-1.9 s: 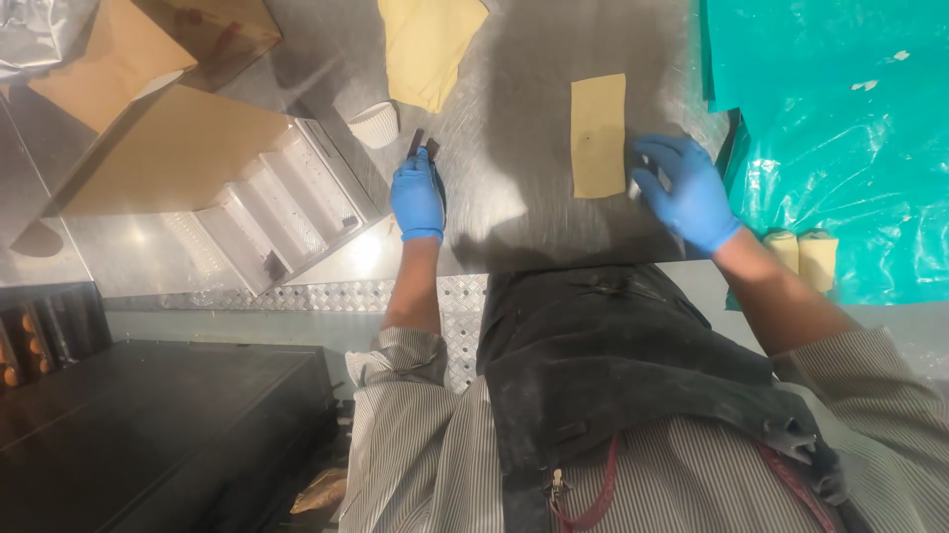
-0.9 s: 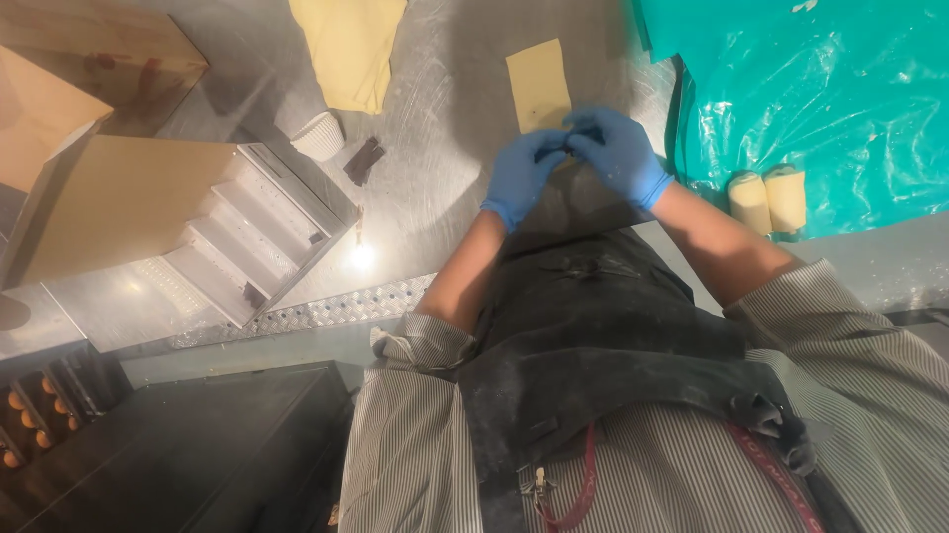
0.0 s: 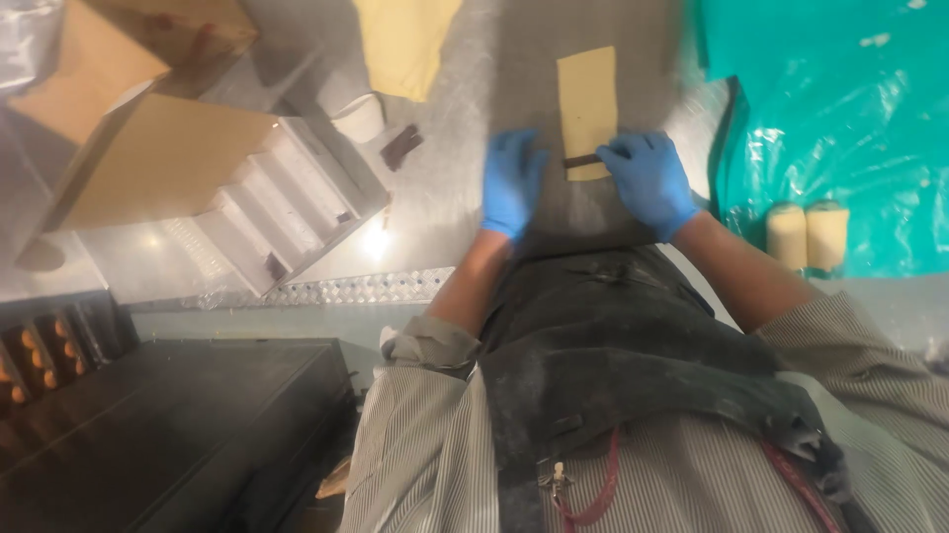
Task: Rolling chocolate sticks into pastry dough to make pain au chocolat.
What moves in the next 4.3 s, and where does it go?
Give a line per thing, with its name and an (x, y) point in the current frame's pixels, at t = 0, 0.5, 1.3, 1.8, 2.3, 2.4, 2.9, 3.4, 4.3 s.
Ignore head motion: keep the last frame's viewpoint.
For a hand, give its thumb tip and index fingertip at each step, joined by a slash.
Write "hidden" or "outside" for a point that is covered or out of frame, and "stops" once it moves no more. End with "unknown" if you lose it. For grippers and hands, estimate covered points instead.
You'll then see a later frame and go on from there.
chocolate stick: (408, 145) (411, 153) (463, 159) (463, 159) (457, 157) (462, 164) (579, 157) (585, 153) hidden
left hand: (546, 153)/(536, 136) (408, 163)/(411, 146) (566, 156)/(553, 161) (589, 202)/(589, 167) (460, 170)/(449, 152) (460, 173)/(457, 167) (564, 156)/(566, 146) (576, 160)/(577, 155) (571, 163)/(585, 139)
right hand: (601, 161)/(598, 154) (618, 176)/(616, 160) (606, 155)/(613, 151) (592, 198)/(591, 162) (622, 181)/(624, 153) (624, 185)/(626, 159) (597, 151)/(595, 145) (599, 151)/(599, 149) (604, 135)/(603, 134)

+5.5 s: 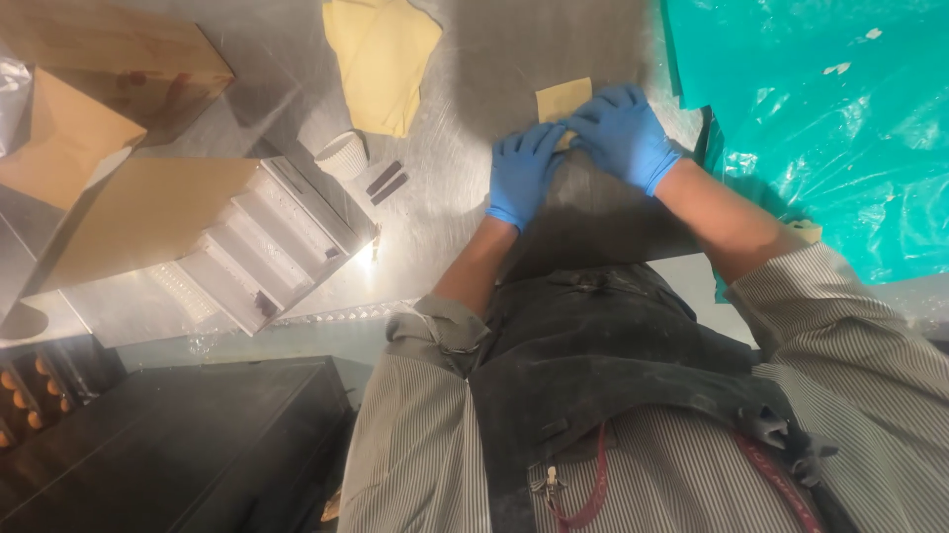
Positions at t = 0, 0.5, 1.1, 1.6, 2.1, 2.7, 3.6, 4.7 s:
pastry dough strip: (564, 107) (548, 97) (475, 222) (883, 184) (803, 181) (867, 251) stops
pastry dough strip: hidden hidden hidden hidden hidden hidden (403, 19) (554, 152)
stack of white paper cups: (341, 155) (341, 155) (341, 155) (341, 155) (341, 155) (279, 150) (279, 138) (279, 138)
left hand: (563, 153)/(561, 126) (517, 194)/(496, 152) (434, 157)/(502, 130) (786, 256)/(789, 166) (758, 233)/(773, 158) (354, 165)/(325, 141) (415, 52)/(399, 43) (486, 206)/(478, 196)
right hand: (581, 141)/(569, 120) (531, 126)/(554, 51) (460, 271)/(462, 191) (907, 182)/(906, 158) (804, 183)/(823, 159) (815, 223)/(819, 201) (704, 257)/(703, 244) (631, 211)/(628, 207)

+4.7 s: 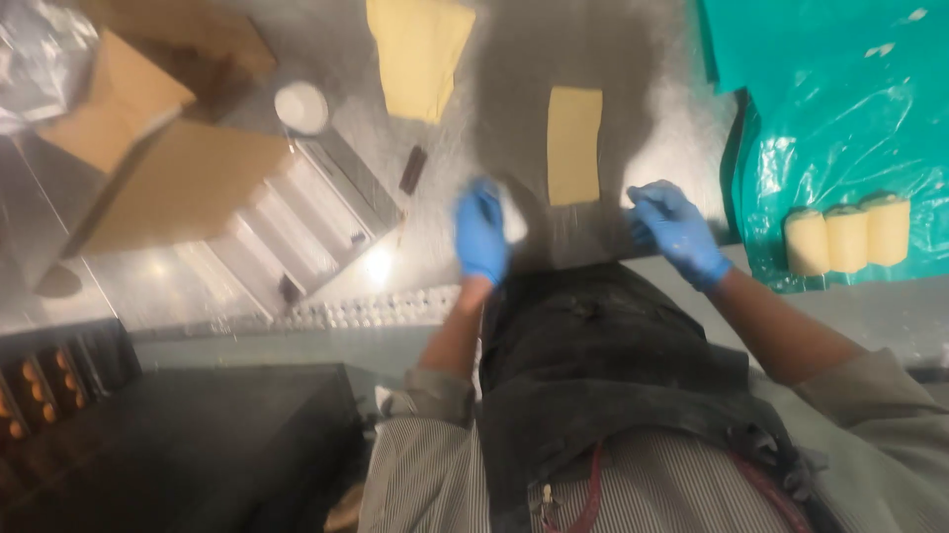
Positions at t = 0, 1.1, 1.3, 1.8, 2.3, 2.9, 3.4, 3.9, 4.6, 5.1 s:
chocolate stick: (417, 170) (549, 181) (559, 186) (561, 183) (561, 182) hidden hidden hidden hidden hidden
chocolate stick: (409, 167) (409, 167) (409, 167) (409, 167) (409, 167) (409, 167) (445, 187) (574, 195) (594, 173) hidden
left hand: (496, 195)/(489, 187) (553, 186)/(559, 178) (546, 189)/(547, 176) (548, 187)/(544, 176) (541, 184)/(541, 182) (567, 218)/(567, 184) (463, 189)/(446, 168) (575, 184)/(577, 177) (567, 193)/(570, 169) (571, 196)/(584, 170)
right hand: (636, 204)/(633, 200) (570, 177)/(560, 173) (578, 184)/(575, 181) (581, 183)/(583, 178) (572, 195)/(580, 189) (572, 224)/(575, 186) (615, 189)/(615, 172) (590, 184)/(587, 174) (595, 171)/(596, 164) (584, 180)/(588, 174)

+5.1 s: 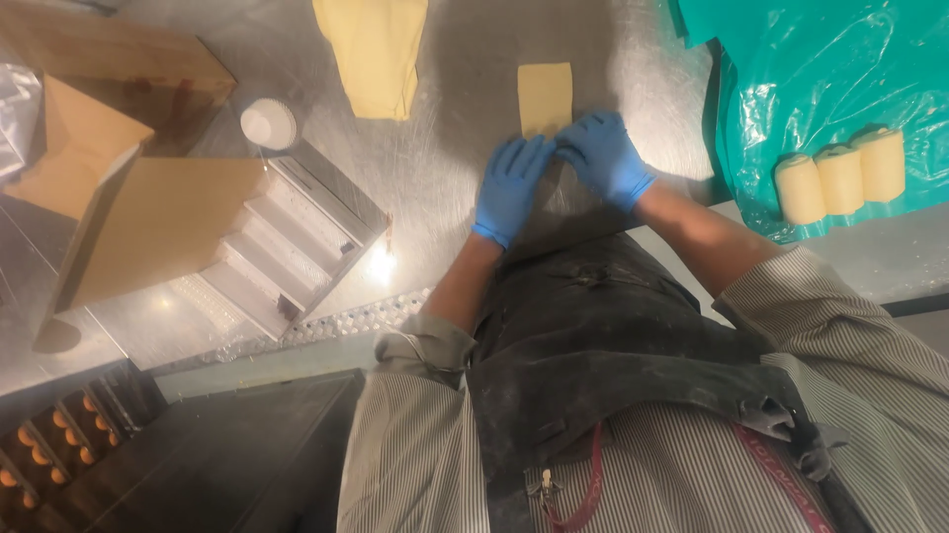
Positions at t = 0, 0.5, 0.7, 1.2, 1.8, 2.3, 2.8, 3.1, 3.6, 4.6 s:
pastry dough strip: (546, 102) (546, 96) (544, 91) (560, 75) (527, 45) (624, 69) outside outside hidden hidden
left hand: (545, 169)/(554, 140) (539, 137)/(542, 106) (536, 125)/(536, 114) (545, 121)/(554, 88) (506, 205)/(487, 172) (534, 187)/(521, 164) (837, 236)/(864, 167) (762, 228)/(762, 168) (439, 297)/(424, 267) (399, 308)/(392, 310)
right hand: (554, 150)/(558, 144) (558, 137)/(562, 120) (559, 118)/(562, 103) (554, 138)/(549, 96) (507, 58)/outside (625, 113)/(604, 74) outside outside (551, 144)/(539, 125) outside

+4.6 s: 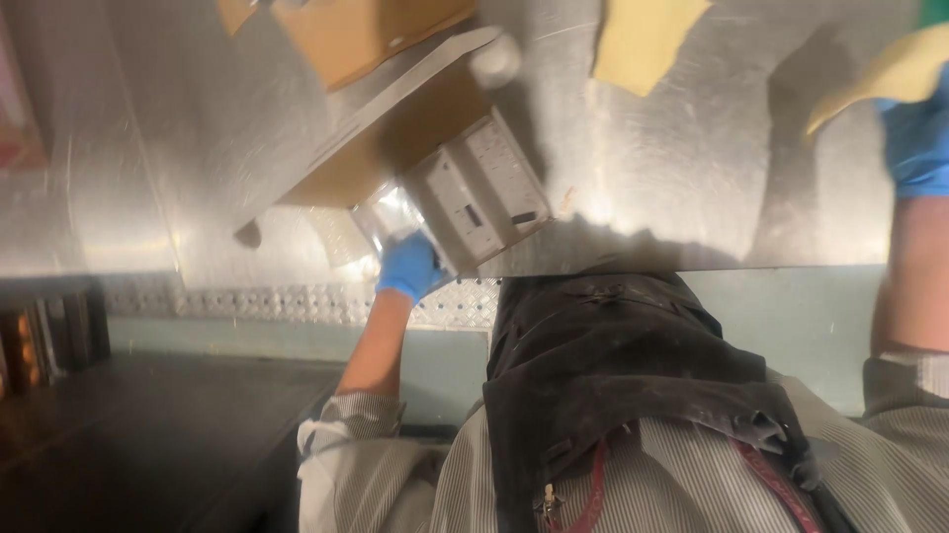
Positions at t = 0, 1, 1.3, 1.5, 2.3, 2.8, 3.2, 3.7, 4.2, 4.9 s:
pastry dough strip: (885, 77) (622, 109) (622, 109) (622, 109) (609, 117) (600, 111) stops
bunch of chocolate sticks: hidden (589, 184) (577, 167) (521, 157) (481, 135) stops
chocolate stick: hidden (599, 178) (610, 167) (656, 131) (680, 134) (598, 160) (608, 156) (592, 151) (610, 156) hidden
left hand: (438, 267)/(431, 267) (601, 184)/(595, 179) (605, 177)/(595, 168) (513, 158)/(518, 143) (581, 84)/(579, 83) (586, 135)/(590, 131) (589, 166)/(594, 156) (579, 157)/(580, 156) (588, 176)/(593, 158) (583, 169)/(581, 148)
right hand: outside/(918, 42) (614, 191)/(608, 184) (605, 181)/(603, 177) (654, 150)/(650, 137) (694, 158)/(681, 135) (622, 155)/(613, 152) (628, 151)/(621, 138) (627, 152)/(626, 151) (625, 168)/(620, 160) (599, 185)/(597, 155)

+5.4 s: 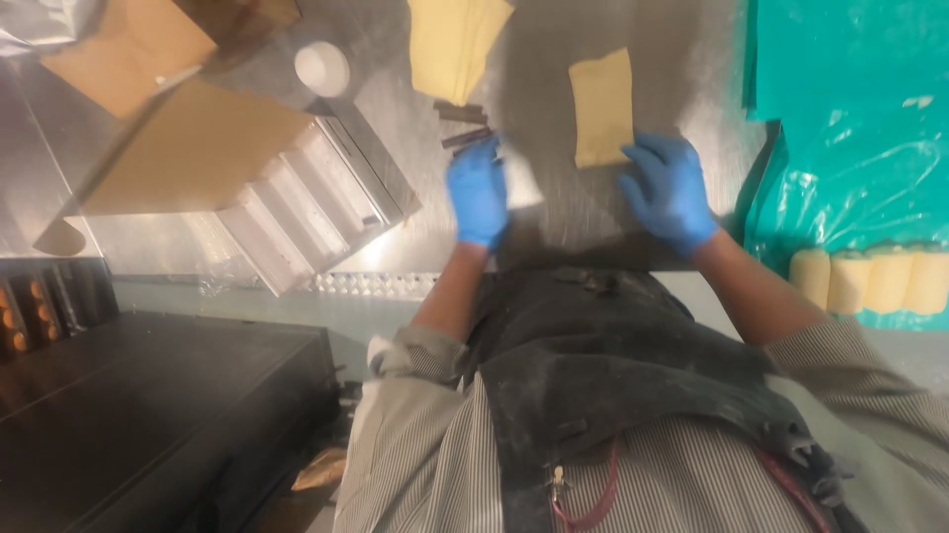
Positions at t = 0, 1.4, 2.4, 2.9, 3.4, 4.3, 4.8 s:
pastry dough strip: (602, 108) (603, 88) (605, 92) (601, 89) (594, 91) (554, 79) (493, 206)
chocolate stick: (474, 147) (604, 145) hidden hidden hidden hidden hidden
left hand: (502, 156)/(499, 137) (603, 160)/(604, 141) (597, 149)/(600, 124) (587, 140)/(594, 117) (589, 141)/(596, 105) (522, 198)/(511, 152) (433, 152)/(479, 188)
right hand: (623, 175)/(625, 146) (605, 163)/(604, 137) (609, 149)/(608, 127) (617, 132)/(612, 111) (617, 116)/(604, 105) (559, 84)/(559, 86) (517, 174)/(484, 180)

